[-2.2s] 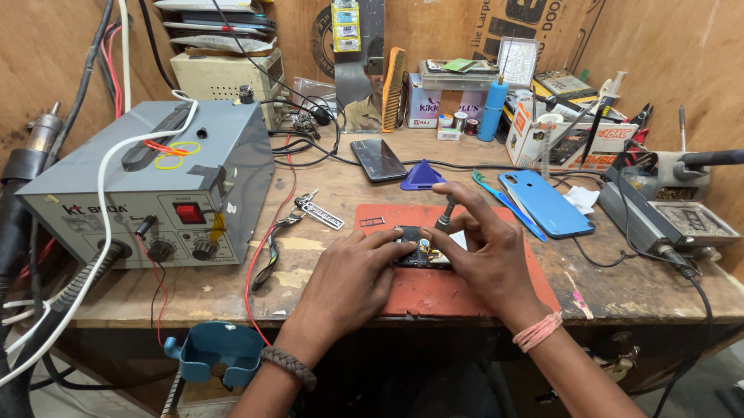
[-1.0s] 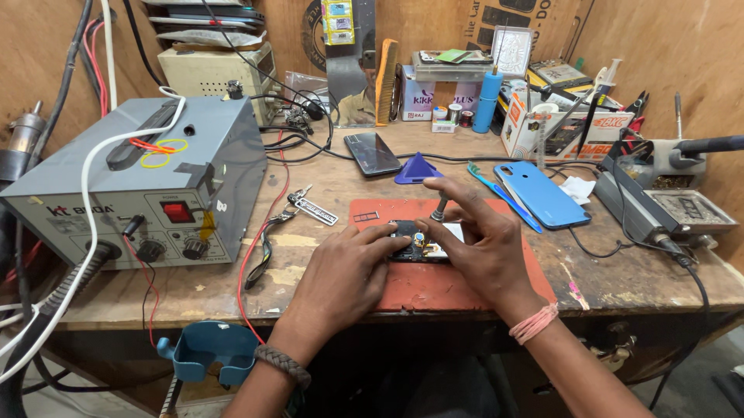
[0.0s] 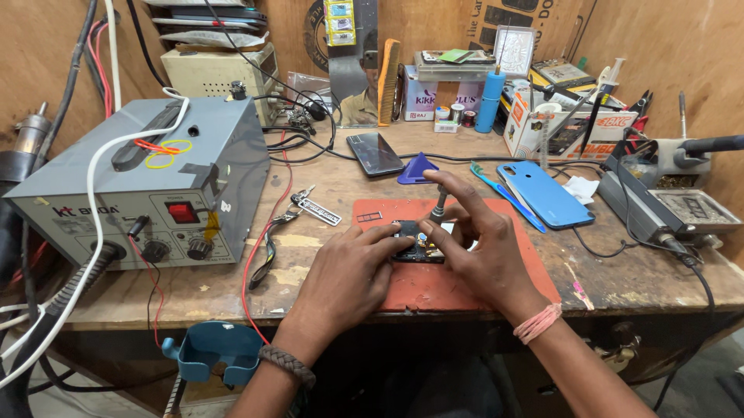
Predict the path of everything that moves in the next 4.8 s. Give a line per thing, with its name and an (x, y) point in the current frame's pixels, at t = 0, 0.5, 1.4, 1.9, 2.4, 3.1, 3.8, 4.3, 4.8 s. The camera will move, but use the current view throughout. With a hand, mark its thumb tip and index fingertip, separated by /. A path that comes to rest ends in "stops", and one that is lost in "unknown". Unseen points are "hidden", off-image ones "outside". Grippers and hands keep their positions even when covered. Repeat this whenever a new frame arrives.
small silver precision screwdriver: (437, 209) (436, 210) (436, 213) (439, 207) (435, 210) (444, 207) (479, 193) (459, 181) (429, 187)
left hand: (388, 263)/(409, 239) (388, 263)/(409, 239) (388, 262)/(409, 239) (374, 248)/(364, 243) (367, 245)/(347, 254) (364, 240)/(346, 258) (375, 248)/(357, 243) (383, 249)/(377, 243) (383, 249)/(376, 242)
right hand: (423, 230)/(430, 171) (428, 231)/(439, 167) (419, 235)/(430, 174) (429, 220)/(432, 166) (423, 228)/(426, 175) (424, 223)/(442, 172) (471, 194)/(497, 167) (454, 181)/(476, 152) (425, 187)/(441, 174)

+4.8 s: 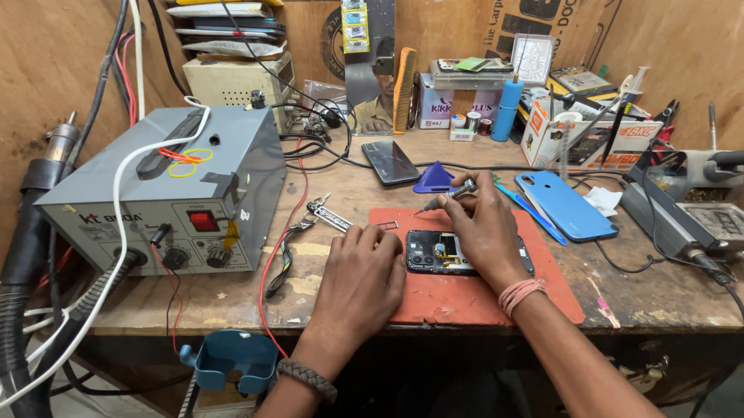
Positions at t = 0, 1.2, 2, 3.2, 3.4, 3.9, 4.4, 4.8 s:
small silver precision screwdriver: (446, 197) (475, 197) (498, 193) (475, 204) stops
left hand: (400, 259)/(393, 253) (401, 258)/(395, 251) (431, 280)/(411, 223) (431, 275)/(409, 229) (431, 276)/(411, 229) (429, 266)/(414, 228) (430, 268)/(415, 230) (431, 268)/(433, 236)
right hand: (442, 198)/(459, 185) (471, 200)/(493, 163) (497, 199)/(523, 154) (474, 208)/(493, 170) (476, 207)/(496, 170) (472, 209)/(491, 174) (474, 211)/(491, 176) (471, 210)/(495, 170)

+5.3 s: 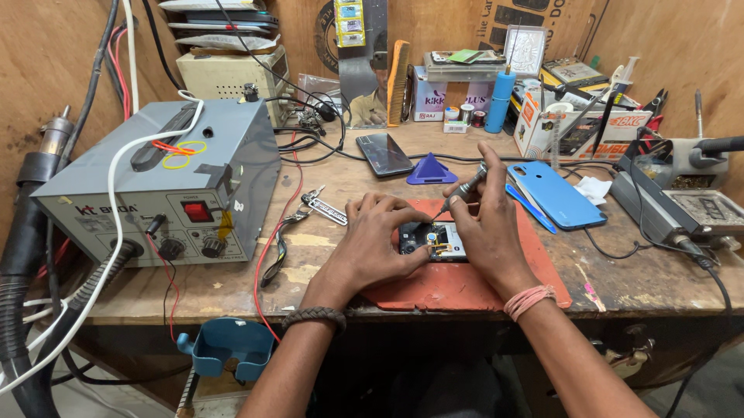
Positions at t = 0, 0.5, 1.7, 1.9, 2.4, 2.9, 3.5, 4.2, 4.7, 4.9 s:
small silver precision screwdriver: (459, 194) (447, 190) (444, 192) (449, 191) (447, 191) (445, 190) (442, 189) (446, 188) stops
left hand: (424, 257)/(425, 224) (425, 257)/(423, 223) (424, 255)/(419, 222) (424, 256)/(420, 224) (423, 255)/(419, 224) (423, 255)/(419, 222) (424, 255)/(418, 222) (434, 273)/(423, 214) (431, 274)/(421, 217) (432, 250)/(417, 208)
right hand: (454, 195)/(481, 142) (443, 197)/(452, 143) (442, 197)/(444, 153) (435, 195)/(450, 156) (435, 198)/(448, 152) (435, 197)/(448, 148) (438, 198)/(444, 145) (439, 198)/(451, 144) (436, 197)/(448, 150) (437, 194)/(449, 144)

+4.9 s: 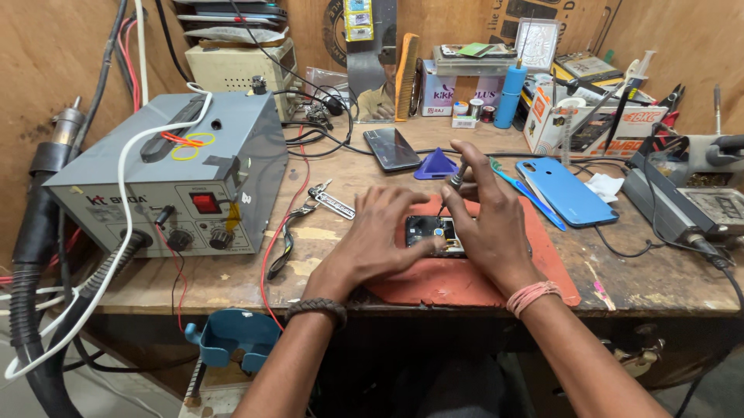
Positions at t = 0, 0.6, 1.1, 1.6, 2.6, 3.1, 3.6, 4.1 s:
left hand: (437, 247)/(423, 204) (381, 210)/(385, 203) (382, 212)/(388, 205) (379, 213)/(388, 201) (385, 229)/(389, 202) (379, 218)/(355, 227) (380, 217)/(360, 237) (386, 220)/(368, 225)
right hand: (443, 190)/(456, 140) (440, 191)/(449, 145) (436, 189)/(443, 144) (436, 188)/(435, 138) (430, 191)/(435, 143) (427, 191)/(436, 144) (445, 186)/(444, 136) (432, 189)/(437, 141)

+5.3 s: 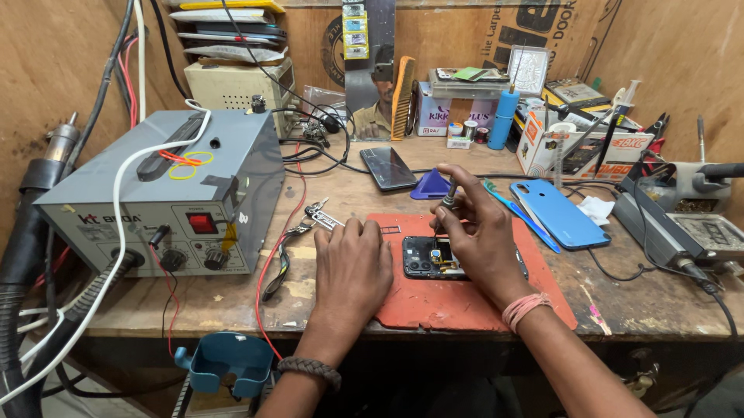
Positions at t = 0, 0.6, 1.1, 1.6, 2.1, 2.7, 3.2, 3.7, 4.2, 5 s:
small silver precision screwdriver: (448, 203) (456, 205) (448, 202) (453, 203) (453, 203) (458, 202) (453, 206) (453, 207) (470, 195) (477, 195)
left hand: (387, 244)/(374, 241) (387, 245)/(374, 243) (387, 244)/(374, 242) (387, 245)/(374, 243) (389, 245)/(375, 244) (394, 247)/(383, 245) (395, 247)/(384, 245) (401, 248)/(389, 242) (428, 293)/(399, 241) (427, 291)/(406, 229)
right hand: (441, 212)/(440, 166) (458, 206)/(462, 165) (450, 202)/(460, 183) (454, 201)/(466, 182) (457, 202)/(471, 183) (469, 196)/(473, 174) (450, 206)/(467, 169) (451, 207)/(465, 173) (473, 195)/(489, 160) (480, 197)/(499, 156)

